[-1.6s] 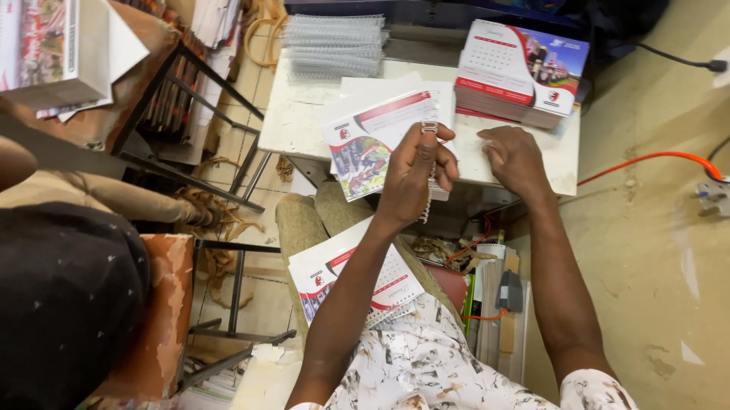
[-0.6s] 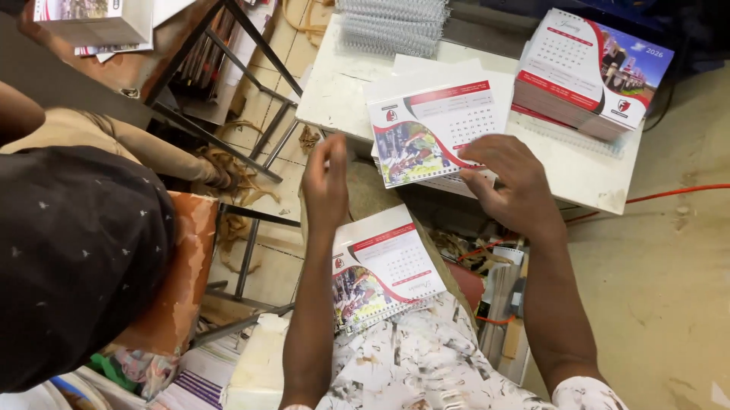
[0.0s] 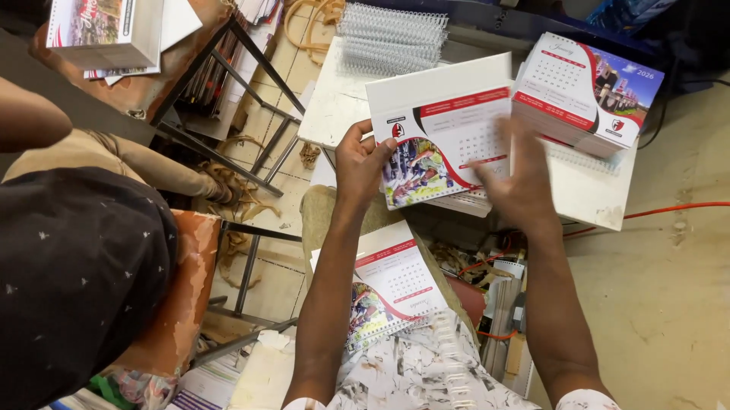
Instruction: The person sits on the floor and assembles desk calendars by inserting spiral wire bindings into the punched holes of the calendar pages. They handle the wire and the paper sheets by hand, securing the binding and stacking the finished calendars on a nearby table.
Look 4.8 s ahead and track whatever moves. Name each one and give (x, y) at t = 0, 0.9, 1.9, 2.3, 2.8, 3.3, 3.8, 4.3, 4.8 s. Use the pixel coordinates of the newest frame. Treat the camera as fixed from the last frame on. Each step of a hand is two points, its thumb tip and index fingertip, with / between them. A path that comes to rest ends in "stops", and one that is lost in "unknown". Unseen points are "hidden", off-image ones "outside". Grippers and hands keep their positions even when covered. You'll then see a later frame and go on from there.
desk calendar with white backing: (443, 131) (478, 120) (452, 165) stops
white spiral binding wire: hidden hidden hidden (442, 251) (440, 228) (454, 221) (454, 223) (454, 224) (461, 224)
left hand: (394, 143)/(385, 123) (431, 151)/(416, 132) (411, 206)/(411, 202) (412, 204)/(416, 210) (412, 204)/(416, 211) (412, 205)/(416, 211) (421, 216)/(421, 210) (420, 218)/(415, 199) (419, 224)/(414, 209)
right hand: (471, 166)/(495, 130) (502, 148)/(509, 139) outside/(454, 403) (470, 242)/(443, 232) (446, 235)/(433, 224) (437, 232)/(426, 228) (442, 234)/(428, 228) (424, 250)/(431, 264) (432, 228)/(440, 248)

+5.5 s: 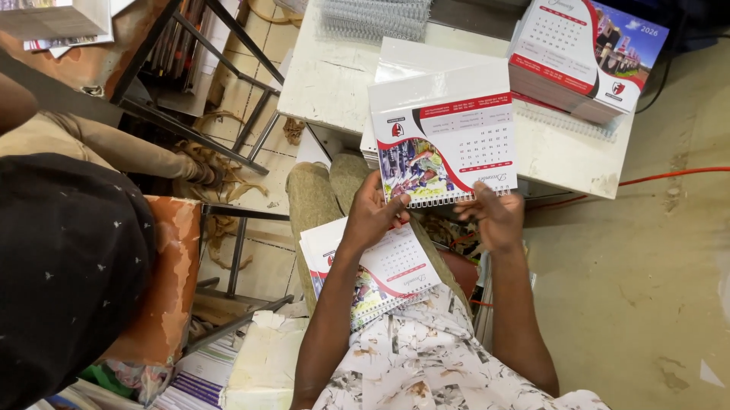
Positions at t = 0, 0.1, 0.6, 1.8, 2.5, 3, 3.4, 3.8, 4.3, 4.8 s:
desk calendar with white backing: (443, 137) (443, 136) (440, 140) (373, 269) (384, 269) stops
white spiral binding wire: (454, 199) (451, 199) (453, 199) (380, 322) (362, 324) stops
set of printed calendar pages: (590, 51) (590, 51) (590, 51) (590, 51) (600, 46) (656, 10) (609, 28) (591, 33) (604, 28) (620, 21)
left hand: (407, 197)/(396, 174) (406, 196)/(395, 171) (414, 202)/(395, 167) (348, 292)/(318, 256) (549, 94)/(593, 67) (592, 19)/(639, 10) (577, 53)/(580, 52) (567, 41)/(568, 58) outside (580, 22)/(610, 35)
right hand: (474, 189)/(467, 204) (488, 188)/(478, 200) (501, 178)/(492, 204) (415, 269)/(427, 240) (522, 268)/(509, 257) (575, 118)/(591, 84) (618, 84)/(612, 72) (590, 111)/(606, 77) (636, 62)/(659, 43) (588, 109)/(598, 72)

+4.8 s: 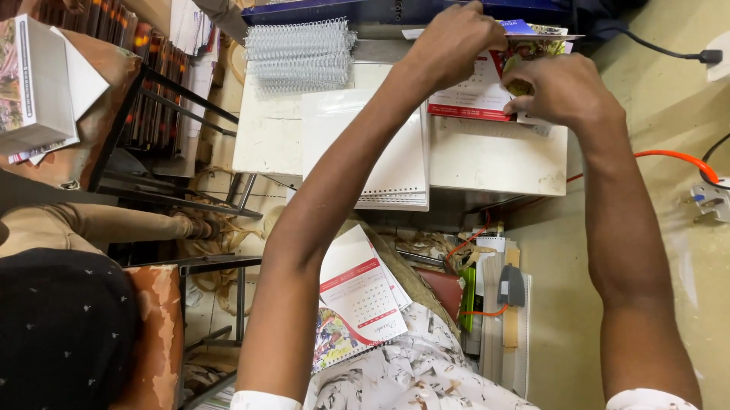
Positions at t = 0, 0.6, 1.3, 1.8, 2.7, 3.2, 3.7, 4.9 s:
set of printed calendar pages: (502, 36) (522, 10) (516, 34) (511, 44) (486, 45) (388, 127) (369, 150) (374, 226)
white calendar backing board: (354, 140) (354, 140) (354, 140) (354, 140) (354, 140) (354, 140) (354, 140) (367, 157)
left hand: (468, 43)/(498, 50) (455, 28)/(497, 15) (471, 53)/(493, 51) (475, 50)/(497, 51) (465, 76)/(460, 74) (327, 145)/(287, 96) (326, 161)/(323, 154) (334, 247)/(330, 228)
right hand: (504, 117)/(506, 81) (535, 41)/(539, 46) (520, 51)/(522, 56) (502, 106)/(495, 98) (637, 75)/(515, 47) (443, 120)/(444, 110) (407, 147)/(429, 97) (413, 252)/(423, 225)

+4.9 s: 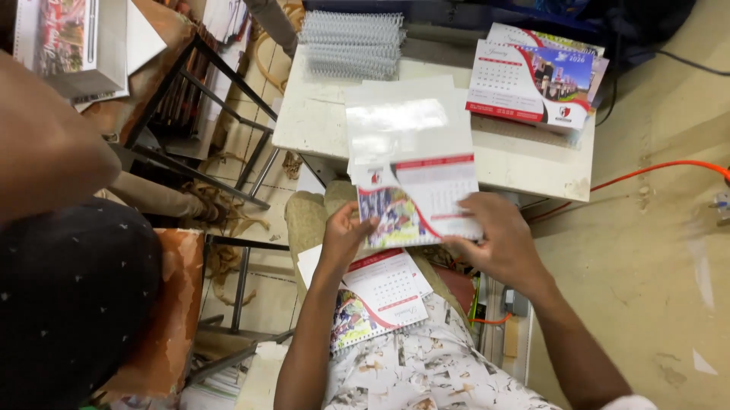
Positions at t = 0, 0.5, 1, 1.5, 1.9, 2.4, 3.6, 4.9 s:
set of printed calendar pages: (419, 203) (445, 138) (430, 136) (442, 128) (405, 169) (407, 173) (416, 169) (417, 171)
white calendar backing board: (411, 142) (450, 101) (436, 111) (445, 58) (400, 109) (396, 123) (404, 121) (404, 118)
white spiral binding wire: hidden hidden hidden hidden hidden (516, 136) (437, 223) (428, 211)
left hand: (376, 220)/(370, 204) (385, 158)/(375, 127) (394, 148)/(385, 135) (406, 160)/(397, 132) (362, 213)/(370, 210) (370, 215)/(375, 216) (384, 212)/(390, 211) (392, 220)/(391, 214)
right hand: (453, 232)/(464, 208) (492, 147)/(497, 122) (476, 153)/(480, 133) (482, 122)/(484, 107) (438, 148)/(445, 151) (513, 144)/(507, 130) (410, 235)/(414, 239) (411, 221)/(413, 231)

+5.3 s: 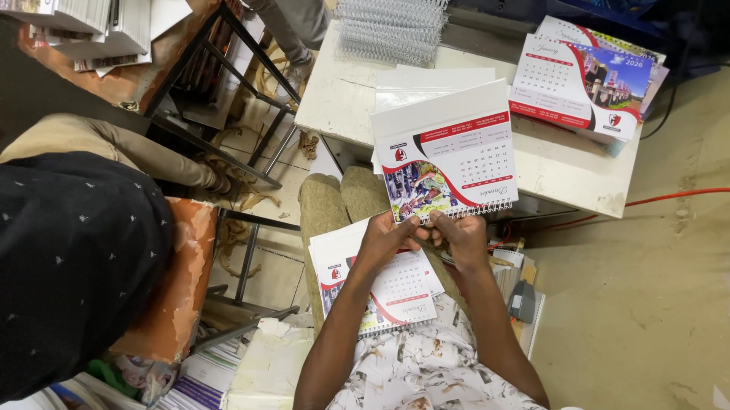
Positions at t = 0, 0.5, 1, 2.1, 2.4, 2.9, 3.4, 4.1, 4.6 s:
set of printed calendar pages: (448, 169) (447, 172) (441, 170) (444, 169) (446, 176) (382, 282) (390, 279) stops
white calendar backing board: (440, 109) (444, 115) (439, 112) (440, 110) (443, 114) (374, 226) (390, 221) stops
white spiral binding wire: (460, 214) (453, 216) (453, 214) (452, 214) (447, 225) (392, 324) stops
set of printed calendar pages: (579, 87) (579, 87) (579, 87) (579, 87) (579, 87) (579, 87) (579, 87) (616, 24) (630, 58)
left hand: (418, 217)/(416, 222) (409, 211)/(407, 220) (407, 202)/(403, 225) (414, 212)/(407, 215) (406, 216)/(399, 213) (349, 308)/(325, 272) (497, 183)/(504, 167) (586, 32)/(623, 35) (580, 78)/(589, 71)
right hand: (435, 214)/(435, 231) (498, 202)/(492, 209) (500, 202)/(495, 209) (471, 203)/(461, 223) (485, 214)/(482, 232) (426, 287)/(436, 259) (476, 257)/(470, 250) (579, 125)/(596, 90) (609, 104)/(601, 100)

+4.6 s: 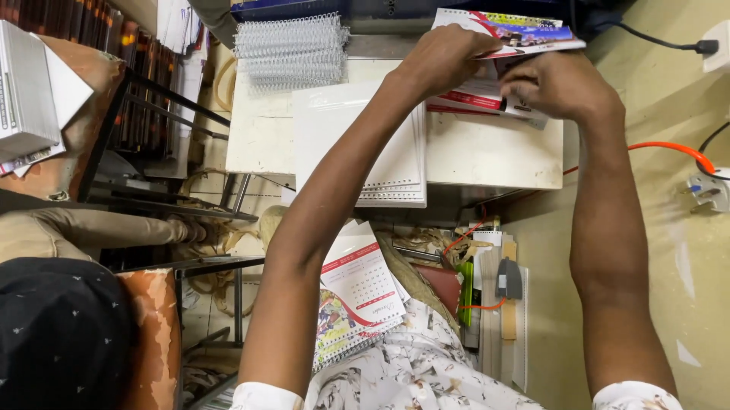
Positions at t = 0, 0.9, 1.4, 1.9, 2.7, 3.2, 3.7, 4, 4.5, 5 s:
set of printed calendar pages: (513, 38) (505, 15) (381, 126) (366, 146) (353, 198) (381, 204) (381, 159) (372, 162) (384, 221) (385, 220)
white calendar backing board: (348, 134) (348, 134) (348, 134) (348, 134) (354, 134) (364, 124) (397, 137) (361, 94) (350, 175) (350, 174)
left hand: (475, 66)/(481, 58) (433, 29)/(460, 26) (334, 151)/(273, 105) (334, 159)/(321, 151) (296, 246)/(304, 230) (338, 236)/(334, 221) (344, 174)/(330, 157) (342, 211)/(331, 200) (358, 254)/(362, 230) (360, 252)/(364, 231)
right hand: (511, 84)/(505, 80) (538, 73)/(505, 58) (446, 115)/(437, 108) (408, 150)/(414, 112) (387, 224)/(384, 227) (423, 190)/(422, 179) (424, 155)/(432, 120) (422, 149)/(430, 120) (283, 98)/(272, 79) (296, 68)/(282, 57)

